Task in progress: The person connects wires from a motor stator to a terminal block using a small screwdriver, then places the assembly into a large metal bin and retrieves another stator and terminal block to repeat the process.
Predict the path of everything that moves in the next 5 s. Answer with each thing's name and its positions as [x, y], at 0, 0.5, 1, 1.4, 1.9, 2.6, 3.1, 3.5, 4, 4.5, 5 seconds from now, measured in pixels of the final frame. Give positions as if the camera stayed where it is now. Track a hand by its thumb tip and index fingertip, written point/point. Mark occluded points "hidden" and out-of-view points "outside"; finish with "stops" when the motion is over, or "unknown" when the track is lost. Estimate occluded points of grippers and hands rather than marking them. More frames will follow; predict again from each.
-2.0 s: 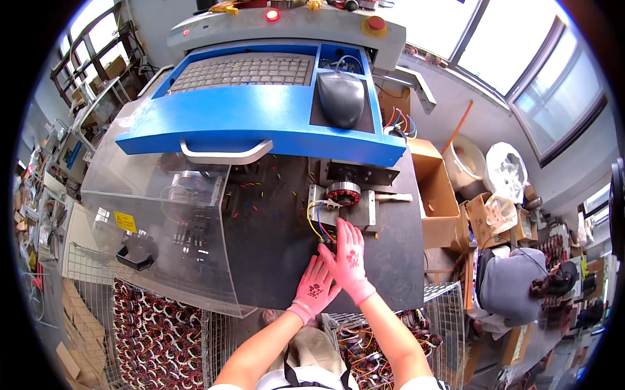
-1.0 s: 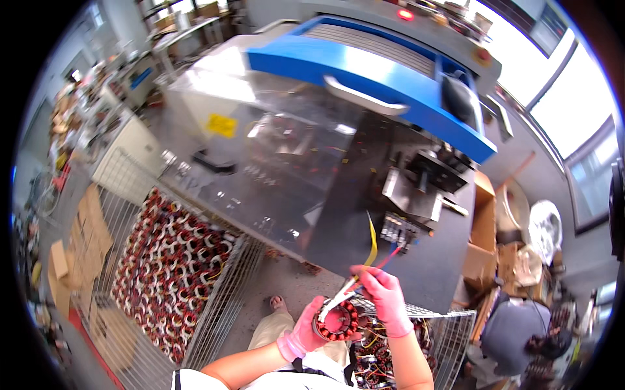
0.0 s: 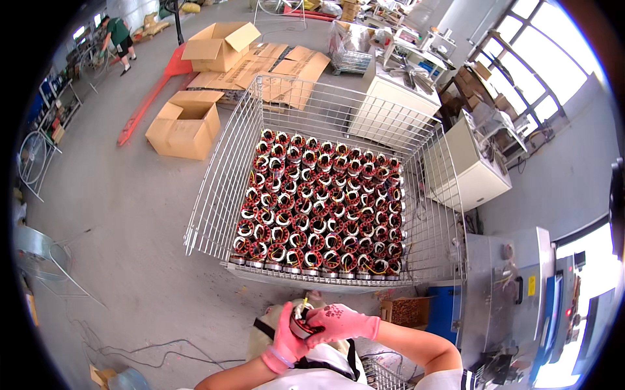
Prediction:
red-wound motor stator with wires: [306, 322] [297, 196] [291, 173] [291, 174] [287, 168] [287, 168] [287, 168] [287, 168] [287, 168] [287, 168] hidden
left hand: [286, 305]/[317, 312] [200, 213]/[183, 194] [199, 211]/[188, 200] [198, 216]/[188, 204] [197, 220]/[192, 210] [207, 215]/[198, 205] [205, 207]/[200, 197] [204, 212]/[199, 203] [206, 216]/[199, 214] [199, 210]/[201, 203] [203, 184]/[197, 164]
right hand: [309, 343]/[318, 332] [293, 209]/[298, 203] [289, 186]/[291, 182] [292, 185]/[292, 183] [275, 185]/[279, 184] [246, 227]/[241, 213] [244, 209]/[246, 199] [243, 211]/[245, 202] [245, 213]/[247, 203] [287, 217]/[286, 214] outside

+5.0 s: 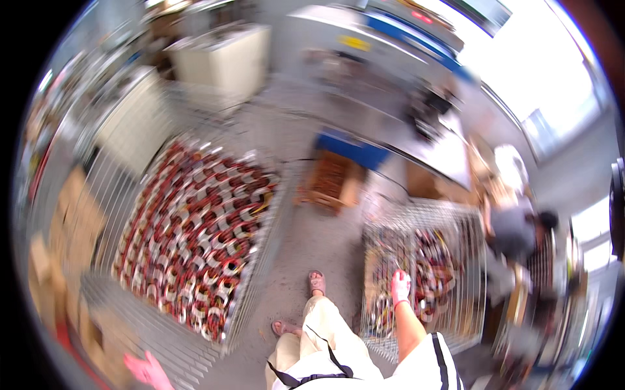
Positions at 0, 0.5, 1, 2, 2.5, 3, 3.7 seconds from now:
red-wound motor stator with wires: hidden hidden hidden [439, 211] [393, 191] [445, 165] [466, 143]
left hand: [142, 354]/[124, 355] [385, 234]/[381, 213] [409, 215]/[409, 197] [422, 202]/[420, 203] [365, 173]/[377, 186] [318, 166]/[311, 166] [444, 117]/[435, 116]
right hand: [396, 272]/[395, 274] [410, 299]/[407, 302] [419, 276]/[425, 274] [437, 216]/[436, 211] [384, 194]/[390, 185] [446, 159]/[439, 160] [457, 149]/[455, 148]

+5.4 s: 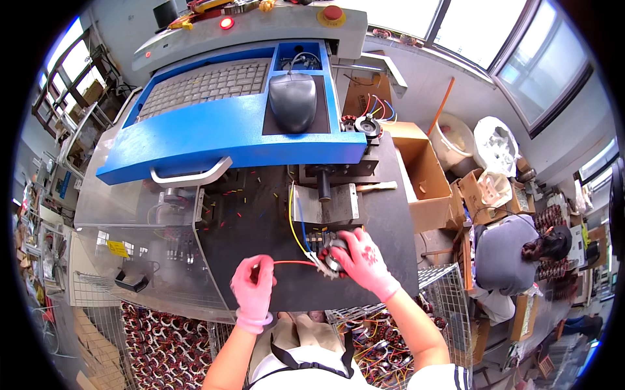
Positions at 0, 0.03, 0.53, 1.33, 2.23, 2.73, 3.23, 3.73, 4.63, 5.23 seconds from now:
red-wound motor stator with wires: [335, 256] [329, 244] [320, 191] stops
left hand: [272, 262]/[270, 260] [271, 268]/[268, 264] [301, 253]/[299, 243] [320, 280]/[320, 261] [303, 215]/[308, 205] [316, 282]/[314, 260] [311, 270]/[303, 253] [317, 272]/[319, 258] [308, 282]/[308, 261] [302, 313]/[303, 294]
right hand: [334, 251]/[342, 235] [332, 245]/[339, 228] [325, 194]/[326, 172] [319, 231]/[322, 226] [307, 206]/[298, 218] [316, 229]/[320, 226] [309, 233]/[314, 227] [295, 228]/[294, 233] [311, 238]/[317, 234] [282, 269]/[285, 253]

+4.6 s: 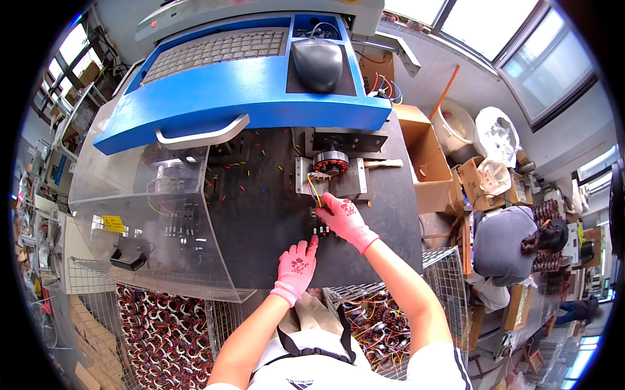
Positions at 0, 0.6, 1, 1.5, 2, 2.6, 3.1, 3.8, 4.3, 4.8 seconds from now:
red-wound motor stator with wires: [173, 182] [173, 182] [173, 182] [173, 182] [173, 182] [173, 182] [191, 166] [192, 371] outside outside
clear sliding safety cover: [146, 224] [146, 224] [164, 216] [332, 201] [335, 232] stops
left hand: [313, 259]/[313, 237] [308, 291]/[309, 270] [245, 329]/[243, 319] [198, 287]/[186, 273] [192, 249]/[184, 229] [196, 253]/[190, 233] [192, 246]/[184, 227] [176, 368]/[192, 348] outside outside
right hand: [318, 212]/[325, 208] [289, 243]/[292, 226] [251, 298]/[249, 290] [443, 262]/[426, 272] [430, 266]/[422, 252] [167, 191]/[169, 201] [191, 174]/[188, 155] [173, 331]/[171, 326] outside outside

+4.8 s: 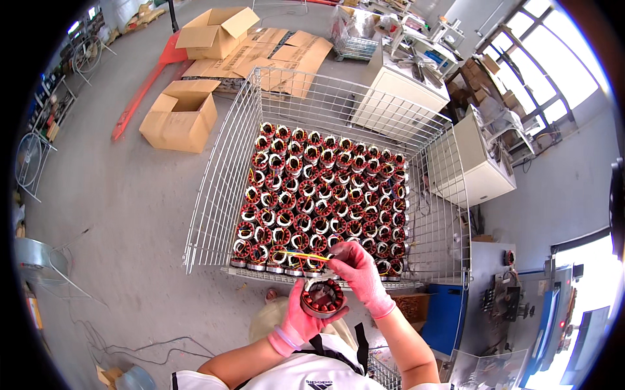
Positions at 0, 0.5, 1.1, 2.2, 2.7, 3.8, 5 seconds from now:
red-wound motor stator with wires: [322, 297] [312, 252] [320, 175] [312, 173] [316, 171] hidden hidden
left hand: [296, 280]/[334, 283] [292, 240]/[324, 244] [194, 195]/[185, 187] [194, 200]/[185, 190] [202, 184]/[198, 180] [401, 386]/[414, 379] outside
right hand: [333, 262]/[333, 258] [319, 276]/[319, 267] [312, 185]/[317, 184] [303, 182]/[308, 180] [315, 225]/[318, 219] outside outside

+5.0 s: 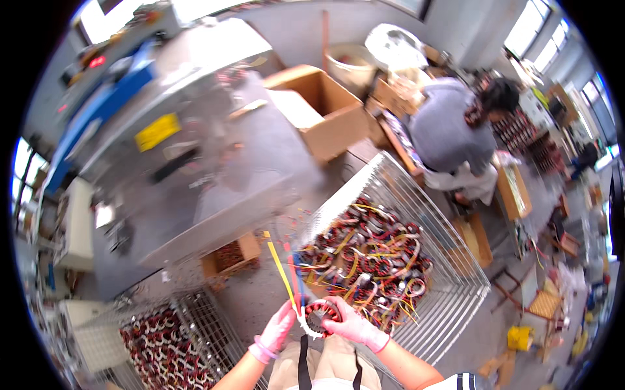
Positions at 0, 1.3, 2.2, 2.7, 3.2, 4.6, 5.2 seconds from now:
red-wound motor stator with wires: [320, 317] [134, 298] [107, 202] stops
left hand: [292, 311]/[304, 298] [115, 285]/[119, 289] [104, 253]/[104, 247] [110, 254]/[107, 242] [140, 266]/[131, 247] [136, 267]/[129, 252] [79, 237]/[86, 232]
right hand: [323, 323]/[325, 301] [127, 291]/[131, 276] [114, 203]/[111, 189] [103, 235]/[108, 239] [117, 228]/[118, 225] [115, 230]/[117, 225] [95, 233]/[99, 241]

